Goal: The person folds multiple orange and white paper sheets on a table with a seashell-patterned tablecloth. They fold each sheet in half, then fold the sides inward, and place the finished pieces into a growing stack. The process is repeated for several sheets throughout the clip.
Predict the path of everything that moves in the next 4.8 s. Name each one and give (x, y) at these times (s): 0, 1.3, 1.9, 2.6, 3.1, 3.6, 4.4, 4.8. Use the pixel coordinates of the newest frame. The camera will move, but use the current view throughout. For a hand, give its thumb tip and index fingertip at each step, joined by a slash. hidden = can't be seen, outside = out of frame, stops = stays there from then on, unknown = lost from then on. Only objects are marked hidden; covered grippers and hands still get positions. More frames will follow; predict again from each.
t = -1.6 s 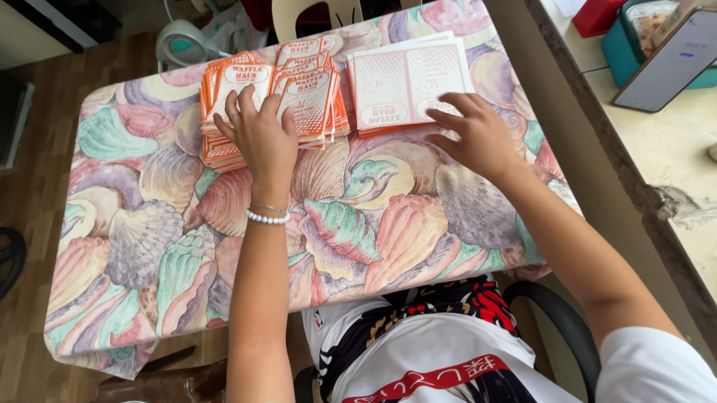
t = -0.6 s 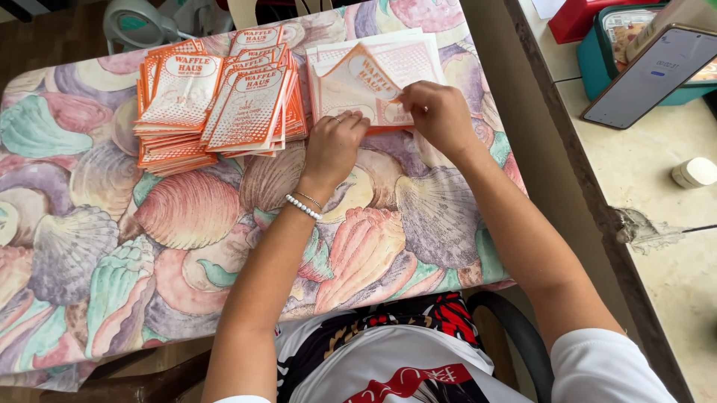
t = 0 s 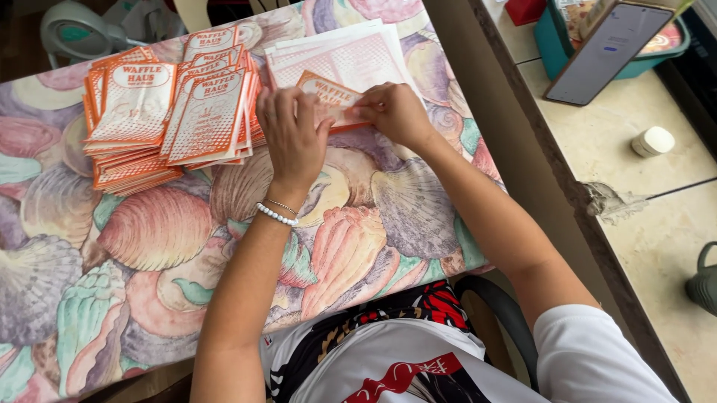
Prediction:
thin bunch of orange and white Waffle Haus paper sheets: (339, 84) (314, 84) (315, 256) (284, 269) (268, 282) (274, 277) (275, 265) (276, 250)
left hand: (334, 115)/(315, 98) (321, 122)/(295, 105) (286, 205)/(282, 201) (244, 235)/(232, 229) (233, 247)/(231, 236) (235, 244)/(236, 230) (228, 233)/(226, 221) (232, 225)/(221, 194)
right hand: (357, 114)/(358, 106) (381, 86)/(390, 59) (358, 300)/(346, 270) (372, 193)/(379, 163) (362, 207)/(384, 149) (364, 210)/(388, 147) (368, 189)/(380, 136) (365, 186)/(371, 135)

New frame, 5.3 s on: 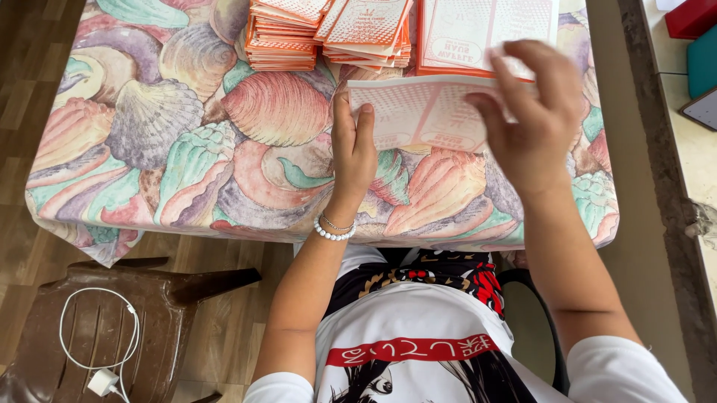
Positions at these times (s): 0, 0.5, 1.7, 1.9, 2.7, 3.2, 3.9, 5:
thin bunch of orange and white Waffle Haus paper sheets: (431, 112) (448, 178) (444, 191) stops
left hand: (363, 105)/(366, 103) (377, 161)/(361, 183) (383, 148)/(385, 146) (374, 143)/(392, 144) (384, 151)/(385, 153) (381, 149)/(376, 157) (378, 152)/(381, 154) (396, 165)/(419, 135)
right hand: (465, 86)/(491, 49) (472, 110)/(467, 117) (449, 138)/(443, 141) (452, 148)/(459, 151) (454, 150)/(463, 163) (446, 150)/(436, 143) (438, 154)/(432, 147) (441, 156)/(421, 144)

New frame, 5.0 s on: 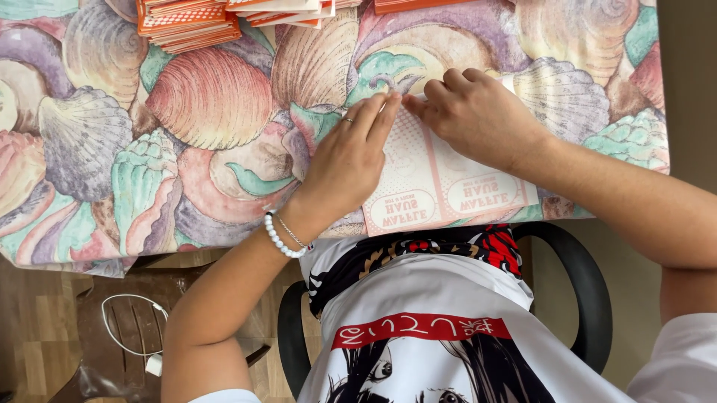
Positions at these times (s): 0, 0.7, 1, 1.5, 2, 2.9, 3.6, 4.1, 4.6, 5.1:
thin bunch of orange and white Waffle Haus paper sheets: (437, 157) (436, 157) (435, 159) (432, 156) (427, 155) (423, 155) (427, 155) (445, 160) (460, 102) (457, 156)
left hand: (376, 137)/(398, 93) (384, 137)/(396, 95) (383, 134)/(399, 98) (390, 134)/(409, 91) (395, 124)/(426, 85) (411, 122)/(437, 88) (408, 120)/(440, 87) (428, 95)/(448, 95) (366, 117)/(364, 106) (358, 157)/(359, 190)
right hand: (435, 111)/(408, 98) (452, 105)/(455, 108) (448, 103)/(444, 98) (472, 98)/(454, 88) (466, 93)/(455, 88) (482, 84)/(473, 94) (546, 69)/(511, 82) (593, 107)/(602, 70) (510, 112)/(545, 28) (526, 110)/(594, 39)

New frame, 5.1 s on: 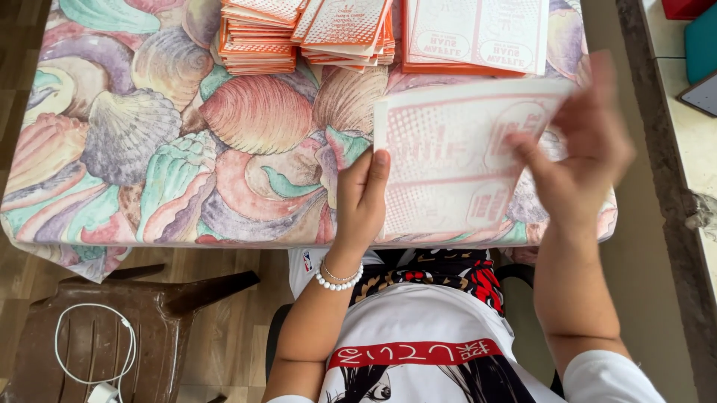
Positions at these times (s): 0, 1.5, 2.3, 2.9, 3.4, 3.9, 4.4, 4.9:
thin bunch of orange and white Waffle Haus paper sheets: (459, 162) (425, 144) (400, 186) (401, 182) stops
left hand: (382, 156)/(376, 188) (349, 154)/(358, 175) (333, 154)/(340, 135) (339, 154)/(342, 129) (341, 153)/(343, 127) (339, 152)/(338, 127) stops
right hand: (511, 133)/(555, 89) (500, 110)/(589, 33) (344, 123)/(341, 125) (356, 129)/(346, 126) (344, 130)/(342, 124) (347, 127)/(340, 129) (352, 132)/(358, 136) (354, 129)/(368, 129)

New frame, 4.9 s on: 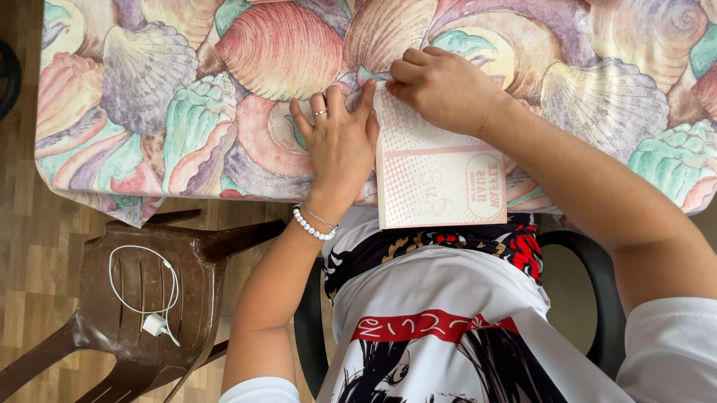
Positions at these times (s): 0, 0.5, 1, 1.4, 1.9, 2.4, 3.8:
thin bunch of orange and white Waffle Haus paper sheets: (441, 150) (439, 151) (435, 156) (432, 157) (428, 159) (424, 157) (417, 155)
left hand: (374, 115)/(373, 80) (372, 119)/(371, 84) (369, 114)/(393, 68) (374, 112)/(398, 77) (391, 124)/(402, 84) (392, 122)/(407, 87) (387, 114)/(420, 80)
right hand: (392, 87)/(407, 87) (398, 86)/(414, 87) (418, 88)/(429, 89) (447, 81)/(457, 86) (449, 90)/(465, 102) (445, 93)/(430, 89) (490, 85)/(485, 88)

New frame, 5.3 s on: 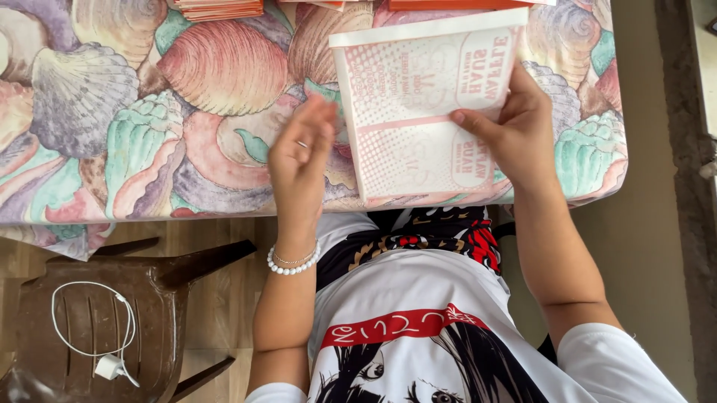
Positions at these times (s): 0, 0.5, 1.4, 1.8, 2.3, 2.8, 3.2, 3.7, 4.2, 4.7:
thin bunch of orange and white Waffle Haus paper sheets: (426, 116) (436, 122) (409, 121) (408, 126) (416, 121) (422, 116) (422, 120) (421, 120) (420, 124) (414, 125)
left hand: (330, 127)/(320, 98) (355, 133)/(349, 130) (329, 114)/(338, 110) (353, 175)/(350, 170) (366, 179)/(361, 170) (372, 178)/(374, 162) (366, 180)/(368, 168) (365, 174)/(369, 161) (347, 127)/(355, 113) (349, 102)/(355, 96)
right hand: (454, 115)/(475, 57) (463, 121)/(482, 84) (370, 156)/(369, 142) (370, 164)/(373, 160) (384, 165)/(389, 162) (390, 149)/(389, 147) (386, 165)/(387, 161) (387, 165)/(385, 162) (399, 165)/(374, 165) (395, 171)/(366, 166)

